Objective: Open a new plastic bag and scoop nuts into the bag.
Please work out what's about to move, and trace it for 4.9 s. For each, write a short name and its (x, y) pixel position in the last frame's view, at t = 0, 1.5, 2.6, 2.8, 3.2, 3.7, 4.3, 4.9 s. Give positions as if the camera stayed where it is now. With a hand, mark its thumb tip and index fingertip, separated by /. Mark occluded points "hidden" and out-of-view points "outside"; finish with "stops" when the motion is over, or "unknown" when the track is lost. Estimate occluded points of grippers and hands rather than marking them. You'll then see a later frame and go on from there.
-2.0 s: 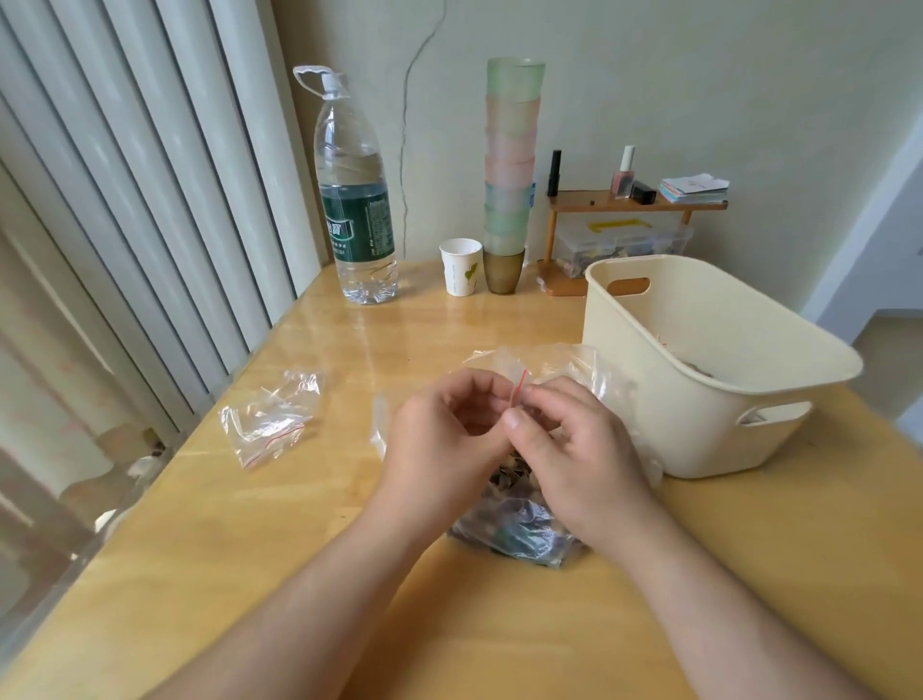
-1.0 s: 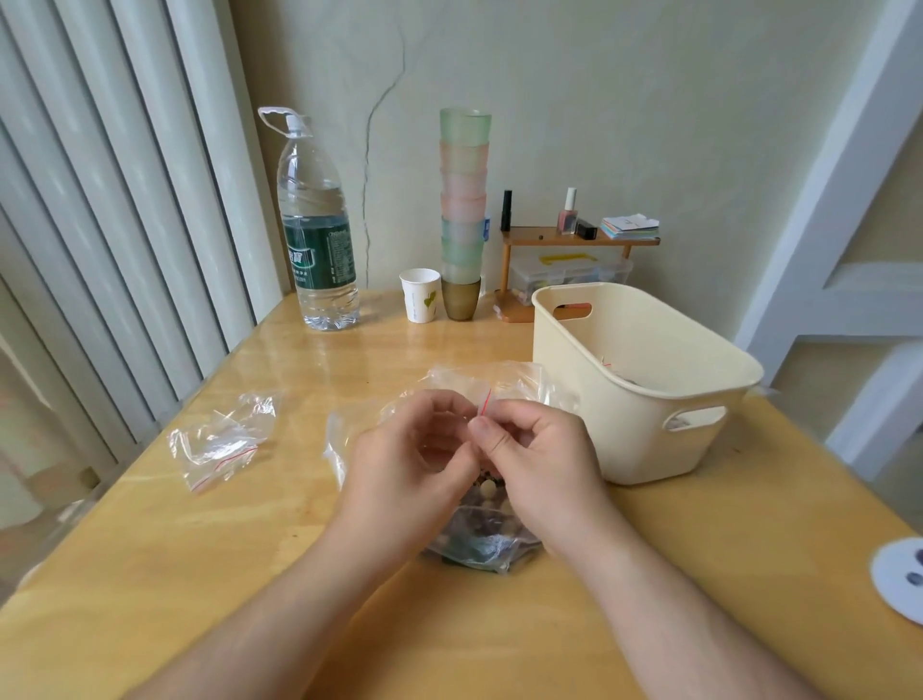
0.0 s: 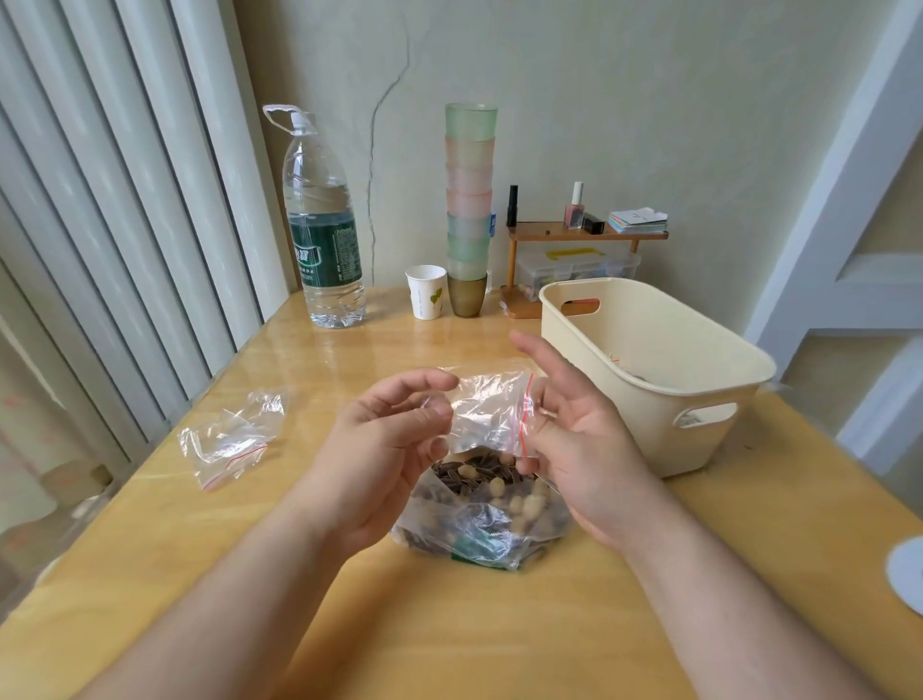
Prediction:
small clear zip bag with red seal: (490, 411) (456, 446) (514, 542) (490, 495) (445, 443) (441, 442) (449, 434) (466, 447)
long-handled metal ladle: hidden (581, 508) (610, 332) (576, 336) (546, 380) (516, 380) (585, 362) (642, 299)
left hand: (455, 420)/(459, 387) (493, 479)/(469, 433) (528, 593)/(535, 534) (507, 544)/(511, 483) (488, 462)/(453, 425) (487, 450)/(461, 445) (489, 457)/(471, 433) (507, 480)/(470, 415)
right hand: (513, 420)/(508, 338) (506, 421)/(499, 402) (555, 382)/(538, 394) (560, 380)/(557, 404) (558, 412)/(582, 446) (501, 428)/(504, 443) (558, 394)/(546, 415) (576, 357)/(564, 369)

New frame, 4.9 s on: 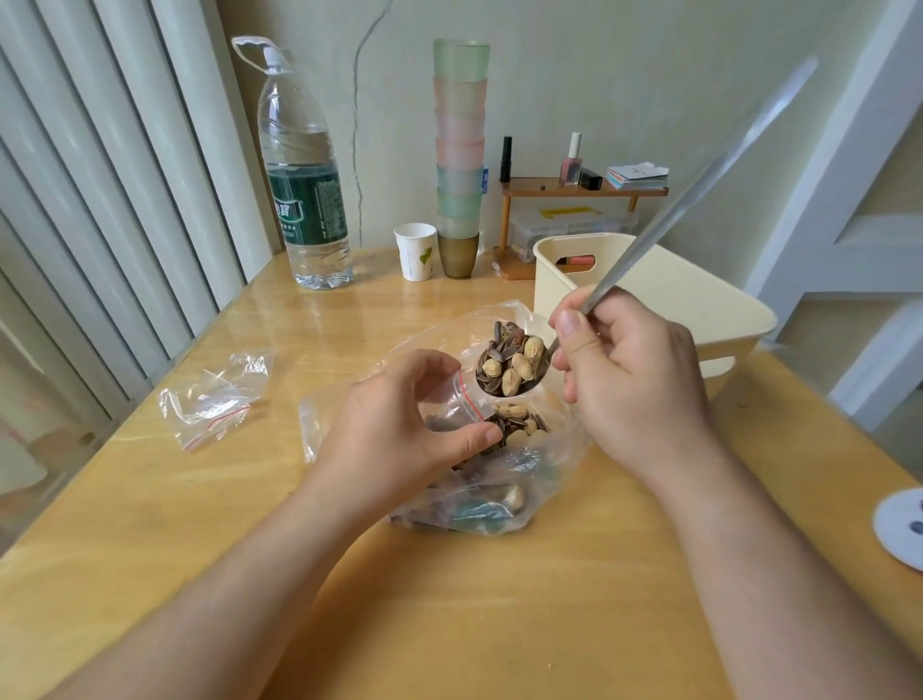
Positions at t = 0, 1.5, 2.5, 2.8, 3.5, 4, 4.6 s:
small clear zip bag with red seal: (454, 404) (454, 405) (440, 393) (432, 390) (427, 392) (422, 384) (444, 395)
long-handled metal ladle: (642, 242) (533, 333) (594, 297) (556, 303) (535, 345) (634, 283) (594, 347)
left hand: (497, 437)/(459, 372) (504, 417)/(451, 377) (491, 402)/(450, 364) (471, 388)/(421, 312) (436, 368)/(418, 353) (441, 388)/(411, 347) (475, 409)/(449, 356)
right hand: (570, 307)/(557, 321) (511, 364)/(508, 364) (549, 333)/(537, 342) (545, 353)/(538, 361) (496, 384)/(489, 397) (574, 322)/(564, 344) (523, 337)/(508, 340)

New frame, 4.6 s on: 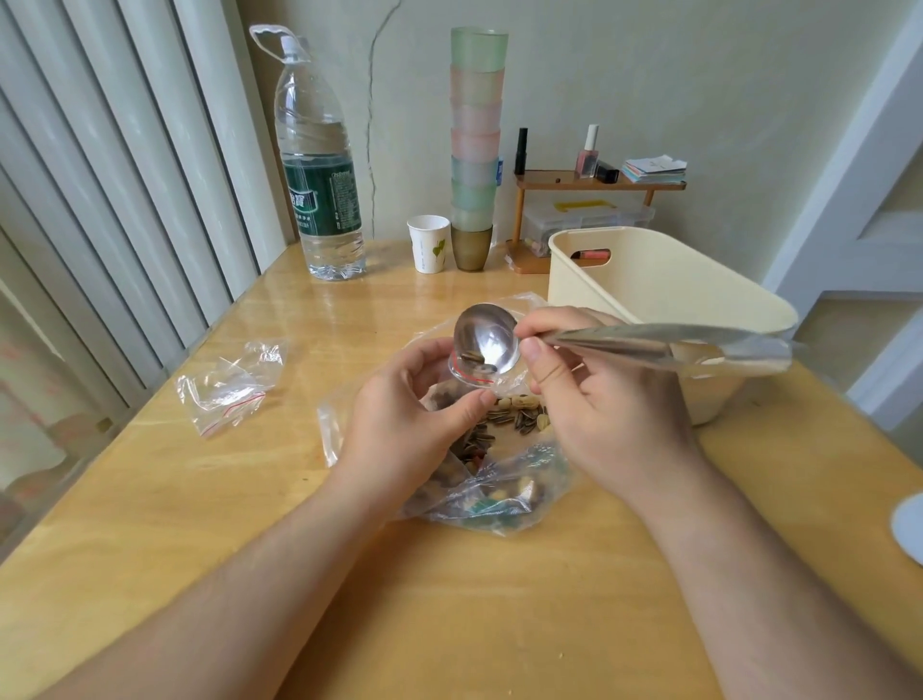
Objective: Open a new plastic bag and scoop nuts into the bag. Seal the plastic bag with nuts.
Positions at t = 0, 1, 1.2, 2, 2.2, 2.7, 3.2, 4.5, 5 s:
small clear zip bag with red seal: (459, 387) (447, 387) (437, 375) (457, 383) (460, 386) (454, 383) (436, 368) (481, 388) (482, 395)
long-handled metal ladle: (613, 341) (536, 327) (559, 340) (692, 265) (655, 287) (669, 311) (553, 457) (544, 511) (544, 511)
left hand: (489, 401)/(464, 347) (445, 348)/(429, 347) (434, 338)/(426, 343) (494, 403)/(462, 340) (495, 404)/(463, 340) (487, 396)/(456, 339) (433, 340)/(419, 315) (483, 378)/(491, 356) (468, 352)/(479, 362)
right hand: (541, 329)/(526, 332) (496, 370)/(498, 393) (514, 368)/(509, 389) (603, 290)/(584, 316) (563, 310)/(545, 331) (578, 307)/(555, 323) (499, 416)/(469, 385) (492, 362)/(494, 345) (498, 358)/(500, 347)

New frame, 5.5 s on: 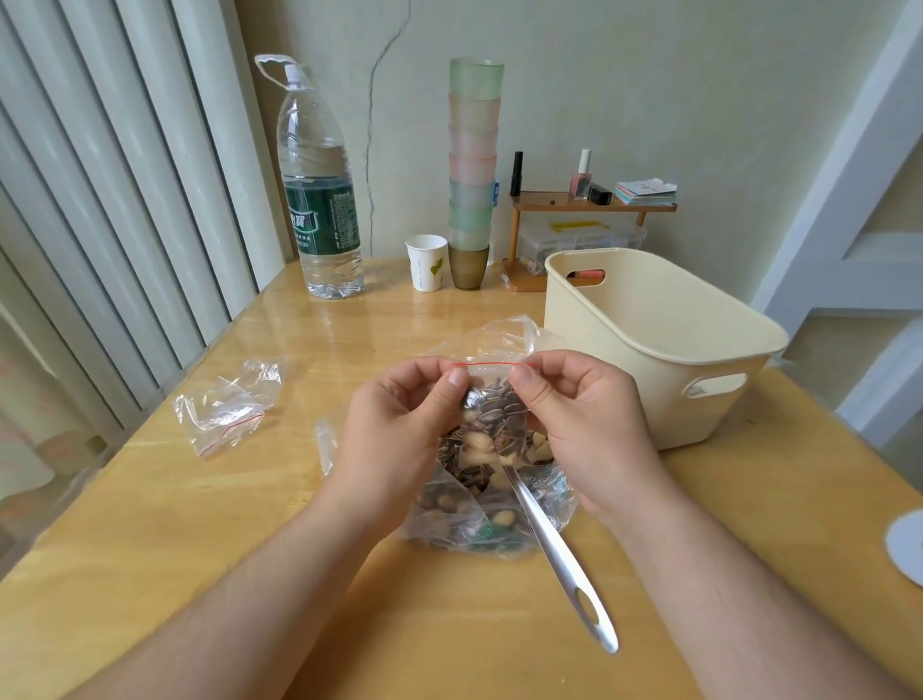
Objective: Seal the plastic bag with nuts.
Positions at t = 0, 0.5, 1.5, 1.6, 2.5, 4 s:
left hand: (460, 375)/(466, 379) (446, 368)/(458, 376) (468, 382)/(475, 388) (469, 382)/(476, 389) (469, 376)/(481, 388) (477, 389)/(477, 385)
right hand: (512, 372)/(514, 368) (509, 380)/(511, 372) (495, 384)/(499, 368) (497, 384)/(498, 369) (492, 390)/(496, 378) (496, 391)/(494, 379)

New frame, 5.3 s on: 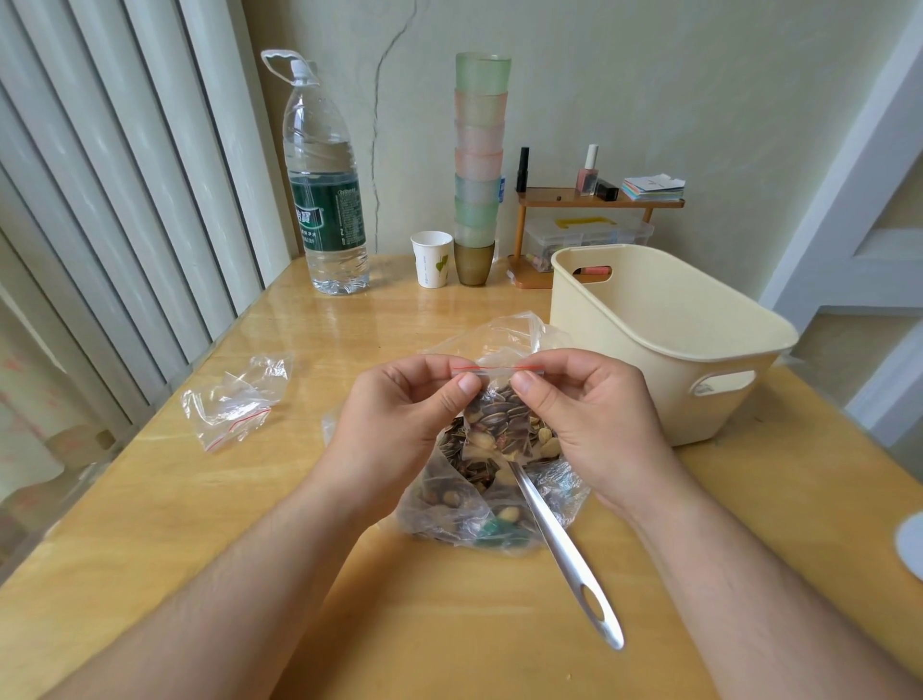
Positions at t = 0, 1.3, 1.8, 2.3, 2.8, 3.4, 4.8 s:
small clear zip bag with red seal: (500, 416) (494, 426) (490, 422) (493, 422) (499, 417) (501, 411) (716, 175)
left hand: (472, 384)/(475, 376) (486, 385)/(490, 388) (488, 386)/(496, 395) (472, 386)/(472, 395) (468, 381)/(483, 382) (465, 372)/(468, 370) (602, 277)/(578, 312)
right hand: (510, 380)/(512, 369) (500, 388)/(500, 375) (498, 389)/(498, 382) (506, 385)/(508, 382) (516, 384)/(523, 390) (517, 380)/(528, 392) (731, 182)/(724, 178)

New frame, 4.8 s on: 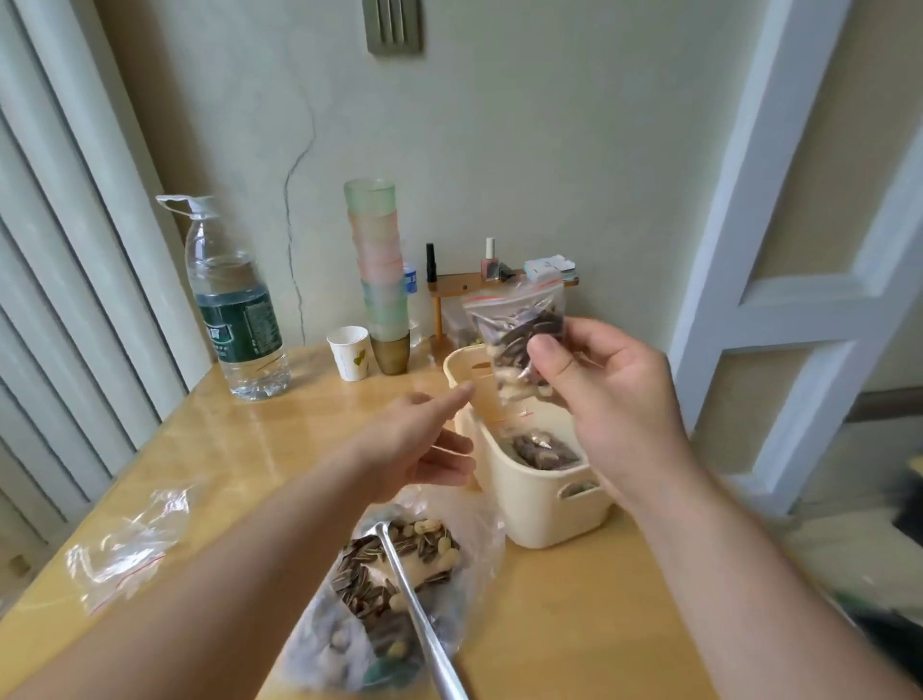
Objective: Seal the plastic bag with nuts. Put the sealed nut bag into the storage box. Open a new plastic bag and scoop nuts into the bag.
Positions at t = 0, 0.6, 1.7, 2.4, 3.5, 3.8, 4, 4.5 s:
small clear zip bag with red seal: (519, 335) (512, 397) (495, 412) hidden hidden hidden hidden hidden
small clear zip bag with red seal: (130, 551) (130, 551) (130, 551) (130, 551) (349, 455) (379, 470) (368, 493) (375, 493)
cream plastic storage box: (531, 455) (560, 436) (541, 430) (504, 457) stops
left hand: (473, 394)/(461, 422) (517, 473)/(508, 466) (485, 462)/(481, 456) (395, 495)/(402, 505) (338, 490)/(349, 466) (368, 518)/(363, 496) (349, 542)/(345, 515) (322, 531)/(334, 516)
right hand: (531, 340)/(525, 337) (509, 398)/(498, 385) (508, 385)/(499, 390) (487, 448)/(482, 451) (318, 496)/(313, 469) (387, 498)/(379, 528) (394, 509)/(378, 502) (387, 496)/(386, 492)

